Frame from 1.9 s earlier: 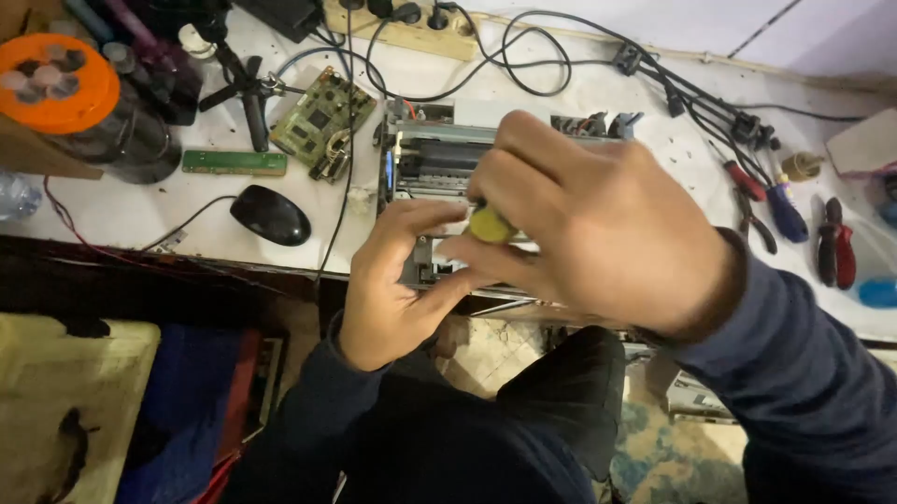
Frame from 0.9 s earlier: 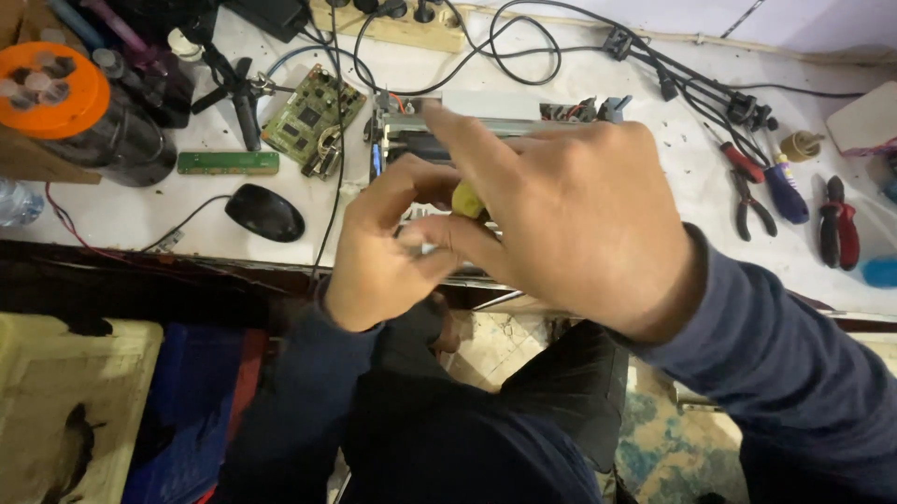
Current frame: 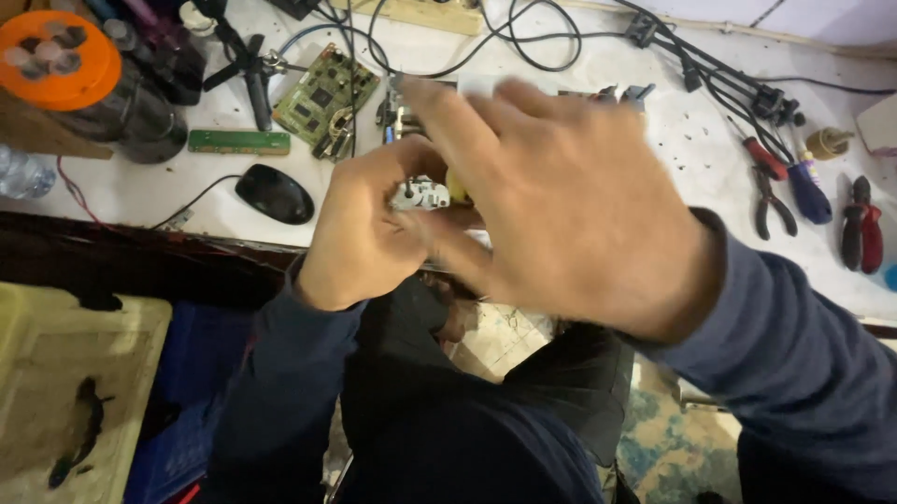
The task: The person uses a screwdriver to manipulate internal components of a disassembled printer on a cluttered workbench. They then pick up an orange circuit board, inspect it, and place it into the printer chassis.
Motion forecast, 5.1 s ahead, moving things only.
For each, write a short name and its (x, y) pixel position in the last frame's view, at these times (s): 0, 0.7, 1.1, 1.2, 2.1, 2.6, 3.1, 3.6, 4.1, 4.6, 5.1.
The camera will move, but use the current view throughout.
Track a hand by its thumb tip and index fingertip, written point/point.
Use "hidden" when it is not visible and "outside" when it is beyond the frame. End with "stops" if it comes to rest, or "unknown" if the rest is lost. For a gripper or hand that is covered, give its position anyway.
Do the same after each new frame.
yellow-handled screwdriver: (457, 186) (456, 189) (444, 194) (445, 194) (466, 184) (463, 188) (464, 194) (462, 187) (456, 206) (715, 179) outside
left hand: (447, 193)/(469, 181) (481, 220)/(481, 154) (463, 214)/(472, 169) (459, 203)/(452, 201) (406, 200)/(409, 165) (450, 265)/(448, 209) (450, 254)/(448, 216) (449, 257)/(444, 211) (447, 255)/(446, 211) (448, 255)/(440, 211) (454, 259)/(452, 214)
right hand: (386, 204)/(416, 97) (396, 209)/(453, 138) (402, 177)/(443, 127) (366, 232)/(411, 93) (410, 189)/(437, 105) (435, 145)/(472, 153) (398, 201)/(460, 149) (436, 183)/(449, 140) (399, 204)/(466, 163) (440, 172)/(482, 164) outside

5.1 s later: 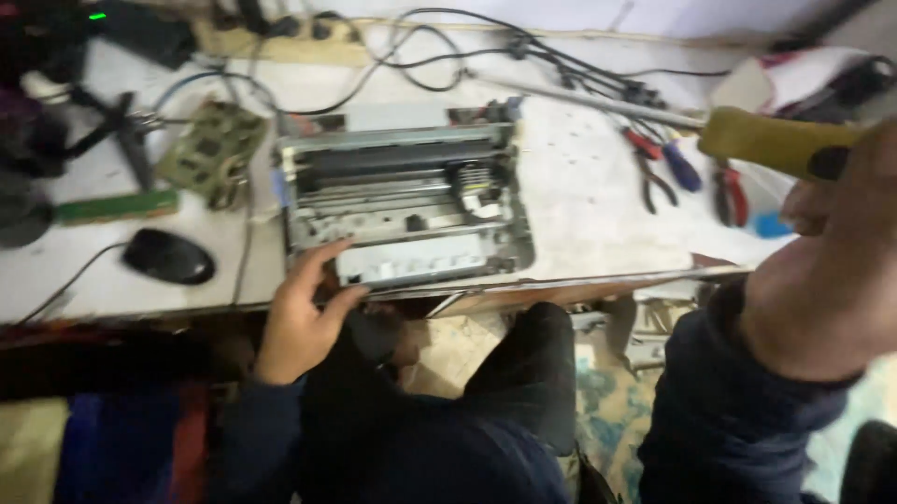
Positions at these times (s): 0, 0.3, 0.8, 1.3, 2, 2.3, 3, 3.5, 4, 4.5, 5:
yellow-handled screwdriver: (729, 133) (740, 191) (670, 160) (663, 137) (675, 161) (671, 166) (658, 170) (661, 173) (670, 220) (671, 252) (681, 278)
left hand: (360, 287)/(351, 243) (366, 288)/(357, 242) (367, 288)/(344, 236) (363, 297)/(336, 245) (362, 299)/(341, 251) (369, 295)/(354, 255) (371, 304)/(357, 266) (372, 304)/(359, 268) (374, 305)/(359, 266) (374, 295)/(359, 258) (367, 288)/(351, 252)
right hand: (842, 163)/(833, 166) (801, 203)/(803, 209) (683, 171)/(696, 167) (668, 144)/(684, 145) (689, 168)/(705, 165) (687, 173)/(702, 166) (679, 174)/(699, 175) (682, 182)/(702, 180) (693, 238)/(702, 238) (694, 272)/(705, 272) (704, 303)/(709, 298)

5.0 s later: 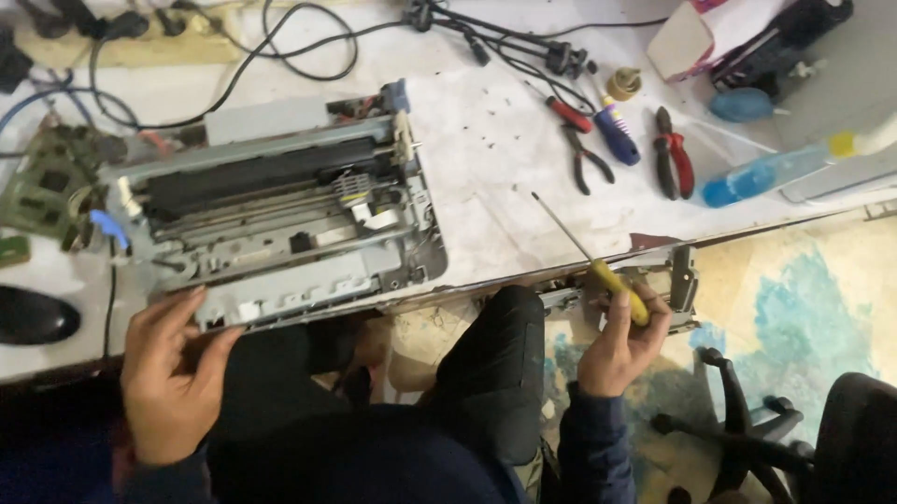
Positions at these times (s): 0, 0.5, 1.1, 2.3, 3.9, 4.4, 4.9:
yellow-handled screwdriver: (603, 272) (600, 253) (597, 171) (584, 153) (652, 179) (581, 148) (558, 130)
left hand: (232, 331)/(200, 296) (235, 325)/(194, 288) (219, 350)/(187, 306) (180, 320)/(183, 320) unknown
right hand: (627, 299)/(634, 291) (623, 280)/(632, 272) (610, 191)/(625, 184) (597, 173)/(615, 162) (660, 197)/(682, 194) (587, 169)/(607, 161) (568, 150)/(584, 143)

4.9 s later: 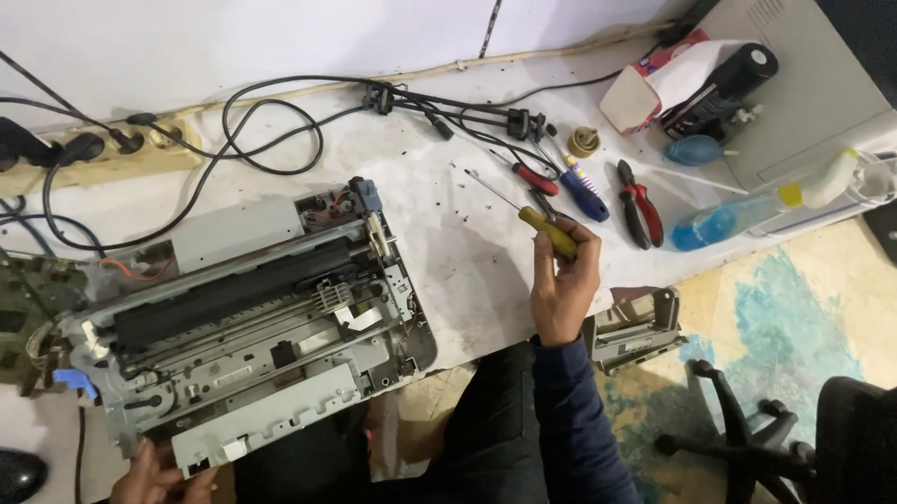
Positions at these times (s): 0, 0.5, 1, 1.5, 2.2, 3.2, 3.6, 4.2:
yellow-handled screwdriver: (531, 217) (541, 216) (534, 236) (530, 362) (497, 464) (518, 463) outside outside
left hand: (217, 464)/(140, 443) (219, 463)/(147, 445) (212, 468)/(151, 442) outside/(231, 466) outside/(308, 476) outside outside outside
right hand: (543, 237)/(558, 226) (552, 233)/(569, 222) (547, 254)/(563, 243) (576, 392)/(603, 370) (553, 490)/(587, 463) (572, 474)/(597, 451) outside outside

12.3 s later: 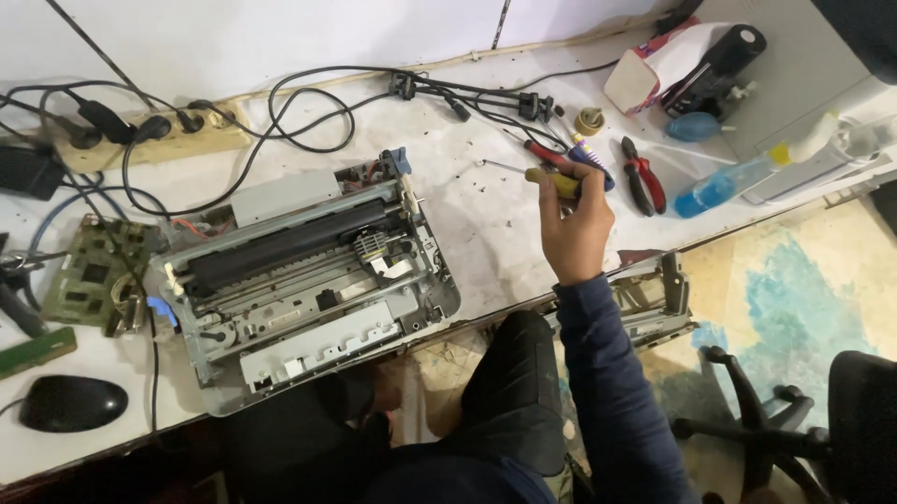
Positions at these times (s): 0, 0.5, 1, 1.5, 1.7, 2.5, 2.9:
yellow-handled screwdriver: (537, 176) (570, 196) (637, 277) (595, 319) (588, 331) (516, 364) (356, 345)
right hand: (549, 180)/(567, 170) (594, 199)/(614, 188) (709, 283)/(734, 270) (691, 336)/(713, 308) (679, 346)/(708, 322) (558, 383)/(627, 353) (397, 361)/(435, 319)

